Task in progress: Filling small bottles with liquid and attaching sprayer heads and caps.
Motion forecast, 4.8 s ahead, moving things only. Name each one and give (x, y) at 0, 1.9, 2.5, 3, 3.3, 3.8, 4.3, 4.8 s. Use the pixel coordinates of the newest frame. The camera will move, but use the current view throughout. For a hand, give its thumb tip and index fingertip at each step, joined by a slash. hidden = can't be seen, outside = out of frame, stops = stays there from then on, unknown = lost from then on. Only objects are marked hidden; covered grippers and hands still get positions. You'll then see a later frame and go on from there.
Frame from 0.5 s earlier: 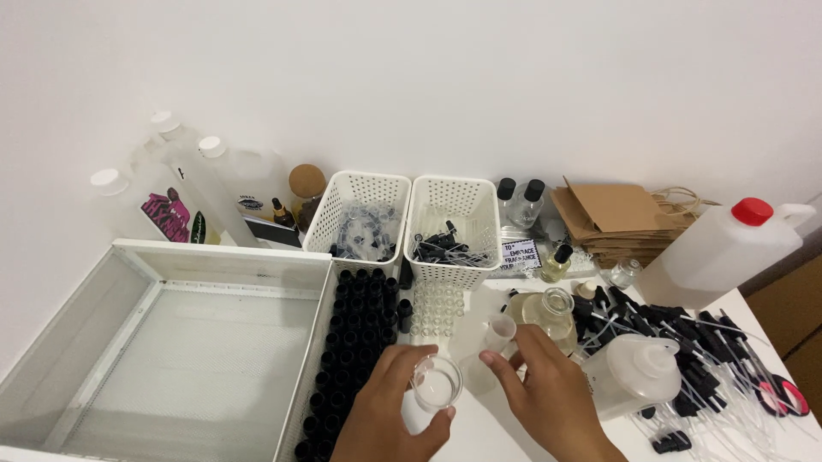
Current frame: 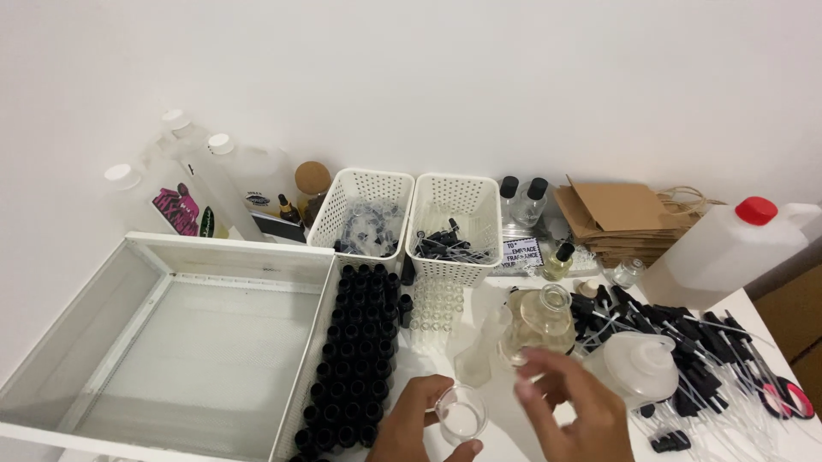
small clear glass beaker: (460, 418) (514, 395) (519, 390) (518, 378) (533, 360) (525, 351) (523, 346) (522, 345)
small black bottle: hidden outside (437, 382) (446, 371) (445, 369) (449, 366) (457, 357) (463, 358)
left hand: (477, 444)/(454, 386) outside/(411, 430) (446, 399)/(431, 352) (450, 388)/(439, 342) (445, 386)/(440, 352) (455, 386)/(443, 350) (454, 373)/(448, 341) (457, 375)/(454, 342)
right hand: (516, 391)/(521, 355) (508, 418)/(514, 370) (515, 412)/(520, 357) (513, 402)/(520, 345) (532, 382)/(544, 329) (528, 376)/(533, 319) (528, 375)/(537, 318) (527, 373)/(529, 315)

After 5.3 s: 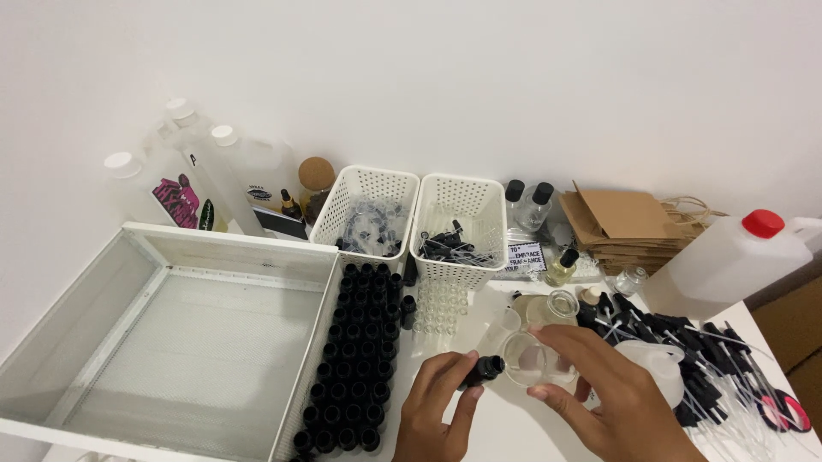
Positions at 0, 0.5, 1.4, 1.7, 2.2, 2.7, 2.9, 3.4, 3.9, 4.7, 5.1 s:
small clear glass beaker: (532, 359) (534, 367) (529, 368) (527, 368) (526, 368) (524, 368) (522, 366) (520, 366) (520, 365) (549, 396) (518, 406)
left hand: (473, 388)/(473, 355) (482, 400)/(485, 365) (480, 401)/(486, 367) (479, 401)/(485, 366) (479, 401)/(486, 367) (480, 402)/(484, 366) (478, 402)/(484, 366) (476, 400)/(482, 365) (477, 402)/(483, 365) (467, 398)/(462, 359) (468, 399)/(462, 362)
right hand: (534, 390)/(534, 333) (542, 399)/(533, 345) (543, 395)/(525, 341) (543, 394)/(523, 339) (542, 394)/(520, 341) (539, 392)/(515, 341) (535, 392)/(513, 343) (531, 392)/(505, 346) (539, 391)/(499, 352) (539, 428)/(552, 354) (516, 428)/(525, 381)

